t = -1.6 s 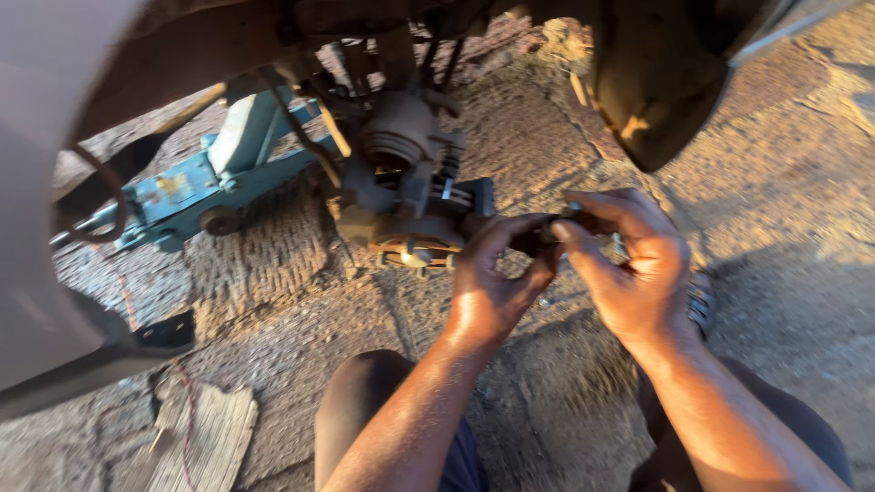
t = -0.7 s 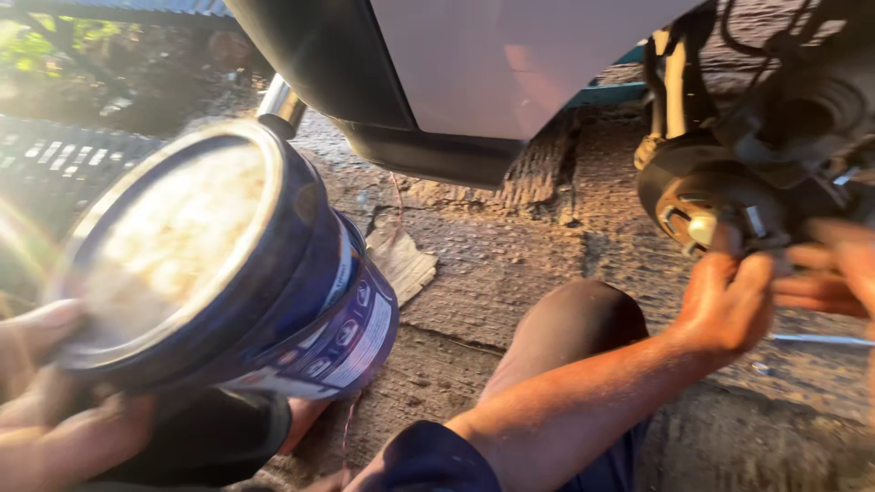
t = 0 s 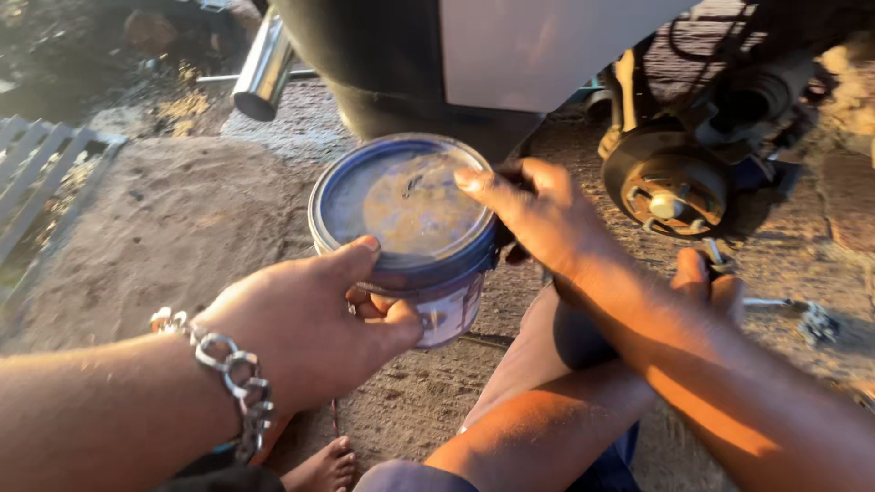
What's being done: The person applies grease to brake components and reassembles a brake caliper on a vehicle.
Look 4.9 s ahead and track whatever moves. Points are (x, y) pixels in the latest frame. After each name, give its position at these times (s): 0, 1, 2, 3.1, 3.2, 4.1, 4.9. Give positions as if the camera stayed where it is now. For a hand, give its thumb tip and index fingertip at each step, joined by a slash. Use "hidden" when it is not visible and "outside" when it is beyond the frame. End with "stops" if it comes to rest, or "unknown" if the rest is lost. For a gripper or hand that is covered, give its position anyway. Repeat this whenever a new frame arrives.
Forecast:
metal caliper guide pin with rubber boot: (719, 262) (676, 318) (588, 337) (597, 335) (596, 335) (601, 298) (582, 302)
blue grease tub: (417, 267) (771, 365) (684, 355) (679, 359) (681, 357) (721, 291) (699, 282)
round blue tub lid: (403, 202) (821, 339) (732, 329) (803, 372) (807, 371) (809, 275) (809, 275)
left hand: (385, 333)/(399, 298) (711, 330)/(695, 338) (615, 344)/(598, 347) (616, 354)/(595, 344) (616, 353)/(593, 340) (626, 307)/(607, 301) (608, 311)/(592, 310)
right hand: (470, 180)/(480, 198) (798, 388)/(795, 392) (624, 357)/(697, 348) (813, 424)/(793, 415) (824, 426)/(805, 428) (606, 332)/(605, 329) (638, 327)/(635, 333)

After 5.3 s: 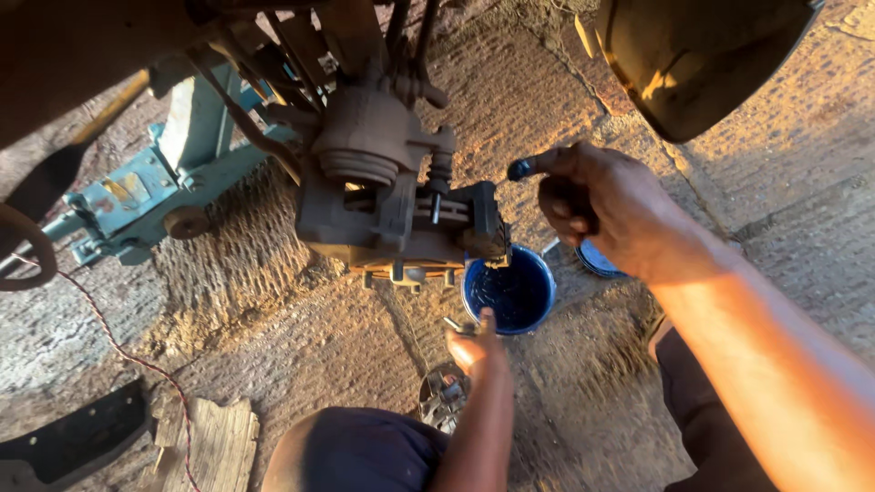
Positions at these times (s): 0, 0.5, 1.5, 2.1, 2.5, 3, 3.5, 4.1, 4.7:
metal caliper guide pin with rubber boot: (461, 328) (554, 351) (568, 350) (573, 352) (570, 352) (569, 352) (563, 358) (574, 363) (571, 364)
left hand: (486, 308)/(452, 323) (605, 347)/(574, 364) (624, 349)/(585, 358) (630, 352)/(589, 358) (627, 352)/(588, 359) (624, 353)/(589, 360) (616, 365)/(577, 367) (628, 368)/(588, 369) (622, 371)/(585, 371)
right hand: (553, 161)/(542, 180) (512, 137)/(484, 176) (515, 125)/(496, 173) (498, 135)/(483, 181) (527, 151)/(511, 139) (501, 190)/(501, 136) (572, 132)/(588, 93) (703, 166)/(748, 102) (756, 152)/(843, 85)

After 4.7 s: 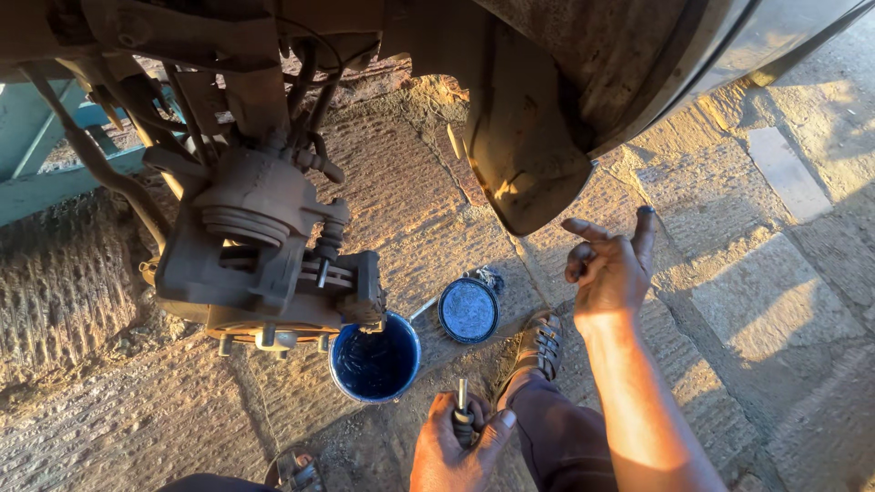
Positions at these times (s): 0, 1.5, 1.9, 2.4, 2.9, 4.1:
metal caliper guide pin with rubber boot: (463, 414) hidden (459, 361) (489, 355) (496, 378) (495, 378)
left hand: (506, 418)/(476, 420) (528, 348)/(497, 346) (534, 357)/(500, 349) (505, 368)/(473, 357) (515, 392)/(480, 380) (513, 394)/(480, 379)
right hand: (600, 242)/(648, 203) (516, 250)/(493, 231) (514, 226)/(467, 218) (490, 218)/(470, 220) (462, 207)/(432, 208) (462, 217)/(418, 225)

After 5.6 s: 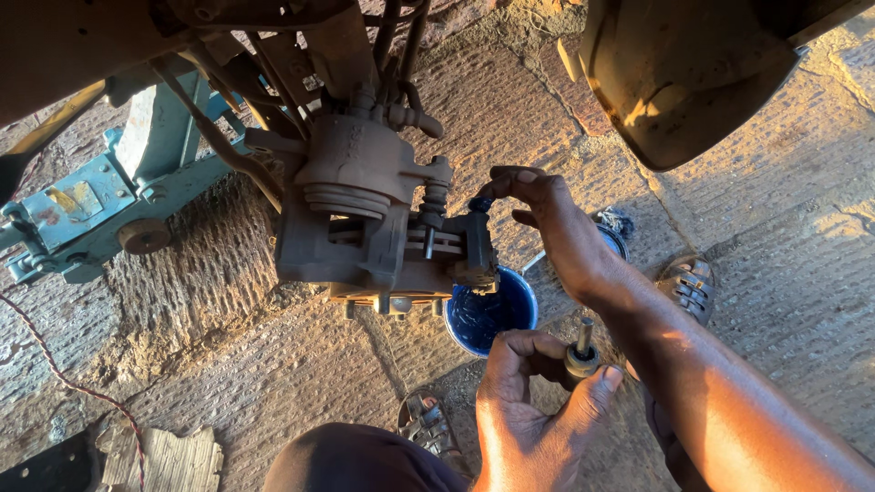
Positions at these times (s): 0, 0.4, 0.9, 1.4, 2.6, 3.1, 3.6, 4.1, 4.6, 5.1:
right hand: (539, 172)/(485, 190) (549, 169)/(490, 185) (551, 178)/(489, 190) (548, 176)/(482, 192) (557, 180)/(505, 184) (549, 179)/(484, 200) (525, 228)/(492, 203) (549, 174)/(478, 185) (557, 169)/(487, 190) (517, 226)/(486, 204)

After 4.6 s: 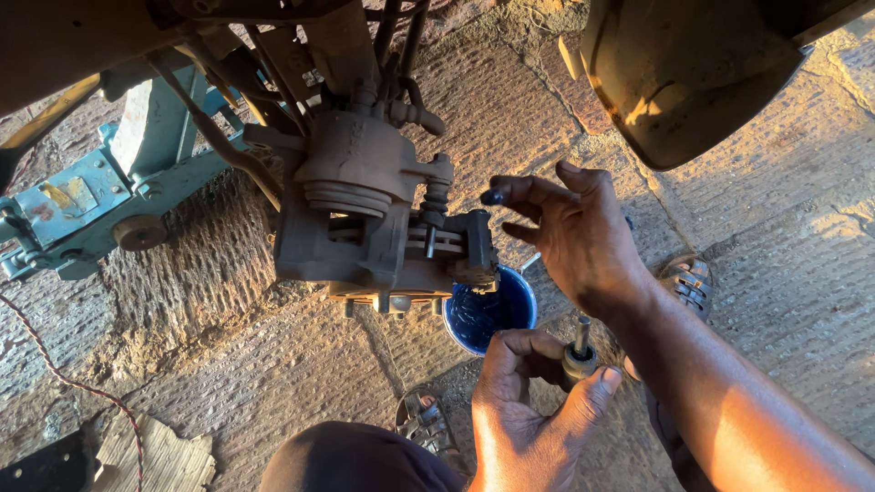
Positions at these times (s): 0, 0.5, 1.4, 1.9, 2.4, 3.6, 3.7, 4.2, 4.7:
metal caliper guide pin with rubber boot: (581, 354) (582, 354) (582, 355) (585, 355) (596, 367) (452, 352) (454, 352) (450, 358) (484, 354)
left hand: (608, 377)/(564, 353) (610, 378)/(567, 353) (607, 377)/(565, 353) (612, 380)/(569, 356) (622, 393)/(581, 367) (462, 348)/(453, 347) (463, 349)/(453, 348) (461, 353)/(451, 351) (495, 359)/(490, 353)
right hand: (560, 168)/(489, 189) (519, 225)/(488, 203) (561, 170)/(489, 196) (529, 214)/(491, 191) (515, 215)/(477, 203) (462, 318)/(463, 323) (460, 318)/(460, 324) (472, 326)/(473, 332) (540, 241)/(534, 258)

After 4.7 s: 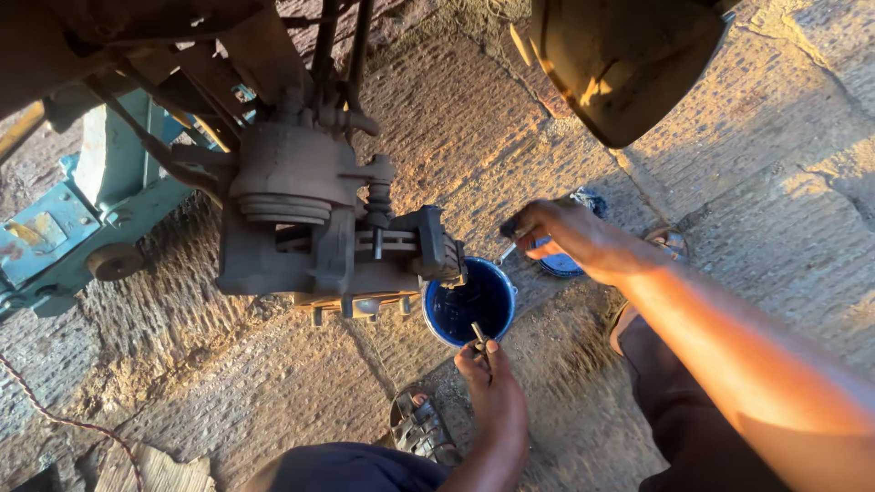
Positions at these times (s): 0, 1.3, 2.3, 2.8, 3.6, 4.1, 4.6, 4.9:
metal caliper guide pin with rubber boot: (481, 343) (517, 322) stops
left hand: (492, 346)/(487, 341) (530, 329)/(523, 328) stops
right hand: (524, 225)/(520, 242) (493, 187)/(470, 212) (512, 192)/(488, 212) (519, 198)/(490, 219) (501, 202)/(474, 221) (501, 194)/(474, 230) (508, 201)/(473, 237) (510, 200)/(478, 239)

